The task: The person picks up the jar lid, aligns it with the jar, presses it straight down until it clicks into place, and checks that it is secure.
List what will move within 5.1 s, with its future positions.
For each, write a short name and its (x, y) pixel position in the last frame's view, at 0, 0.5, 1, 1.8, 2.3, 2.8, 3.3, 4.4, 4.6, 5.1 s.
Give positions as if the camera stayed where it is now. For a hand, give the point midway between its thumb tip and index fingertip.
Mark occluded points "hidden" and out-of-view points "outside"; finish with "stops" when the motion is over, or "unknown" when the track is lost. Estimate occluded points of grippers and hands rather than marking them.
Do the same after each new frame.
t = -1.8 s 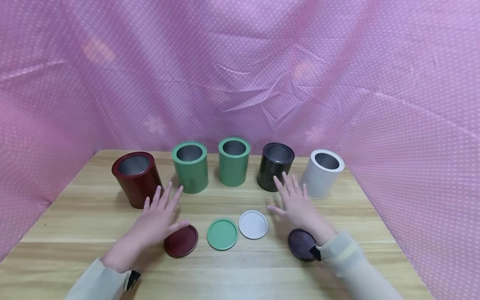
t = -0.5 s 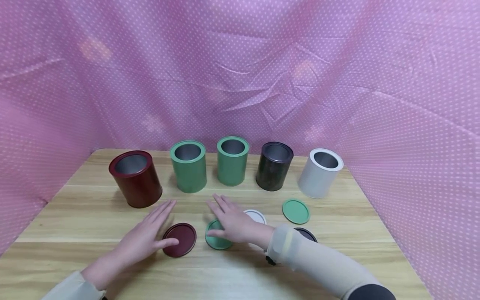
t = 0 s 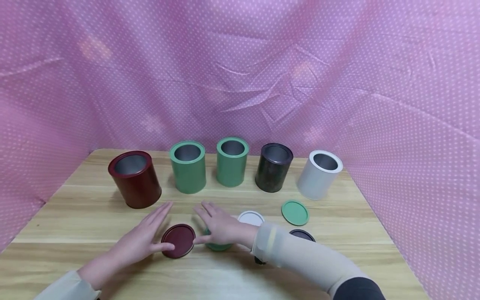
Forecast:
dark red lid: (179, 241) (179, 241) (179, 241) (183, 253) (183, 253) (183, 251) (182, 247) (169, 221) (165, 214) (151, 204)
left hand: (172, 223) (171, 233) (171, 238) (173, 255) (173, 253) (173, 252) (171, 248) (159, 220) (152, 214) (135, 202)
right hand: (191, 223) (186, 232) (184, 235) (188, 247) (187, 248) (187, 247) (186, 242) (174, 217) (169, 210) (159, 197)

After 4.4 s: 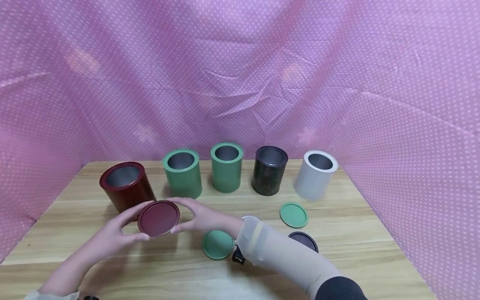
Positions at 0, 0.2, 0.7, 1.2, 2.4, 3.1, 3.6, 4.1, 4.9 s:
dark red lid: (158, 218) (154, 211) (139, 201) (125, 191) (121, 171) (121, 178) stops
left hand: (150, 218) (143, 212) (127, 200) (110, 192) (105, 172) (102, 178) (104, 179) stops
right hand: (165, 215) (160, 208) (149, 195) (135, 186) (129, 168) (127, 175) stops

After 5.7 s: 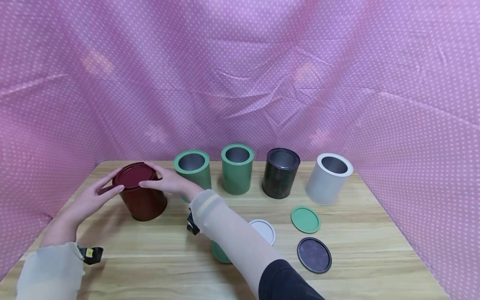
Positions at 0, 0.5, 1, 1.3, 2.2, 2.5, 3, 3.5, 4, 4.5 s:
left hand: (119, 176) (119, 177) (121, 172) (122, 173) (122, 173) (121, 174) (118, 169) (136, 171) (169, 185) (196, 203)
right hand: (139, 172) (139, 172) (140, 168) (140, 169) (140, 169) (139, 170) (138, 171) (160, 182) (200, 194) (220, 204)

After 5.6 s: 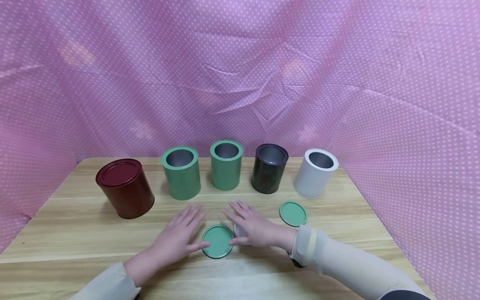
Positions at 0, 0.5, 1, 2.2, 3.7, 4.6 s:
green lid: (217, 241) (217, 241) (217, 241) (214, 239) (220, 242) (215, 225)
left hand: (205, 225) (210, 234) (207, 238) unknown
right hand: (223, 226) (222, 231) (222, 235) (221, 237) (224, 236) (217, 221)

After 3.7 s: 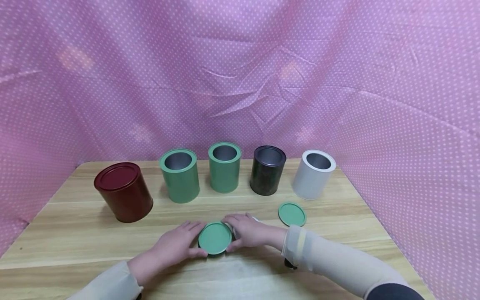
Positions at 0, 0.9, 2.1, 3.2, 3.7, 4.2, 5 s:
green lid: (215, 238) (209, 222) (191, 191) (182, 166) (179, 159) (178, 157) (177, 156)
left hand: (205, 237) (198, 220) (178, 191) (167, 167) (165, 160) (163, 157) unknown
right hand: (221, 234) (214, 219) (198, 188) (190, 163) (188, 157) (186, 155) (184, 153)

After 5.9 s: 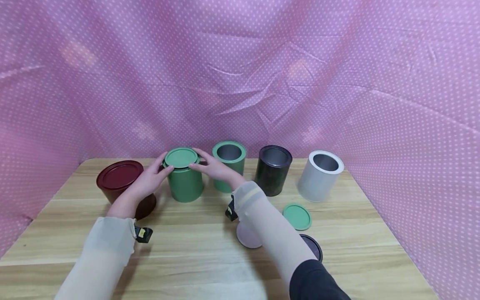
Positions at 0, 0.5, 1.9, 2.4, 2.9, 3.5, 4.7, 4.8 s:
right hand: (188, 155) (187, 156) (186, 157) (186, 158) (186, 158) (188, 158) (242, 169) (250, 172)

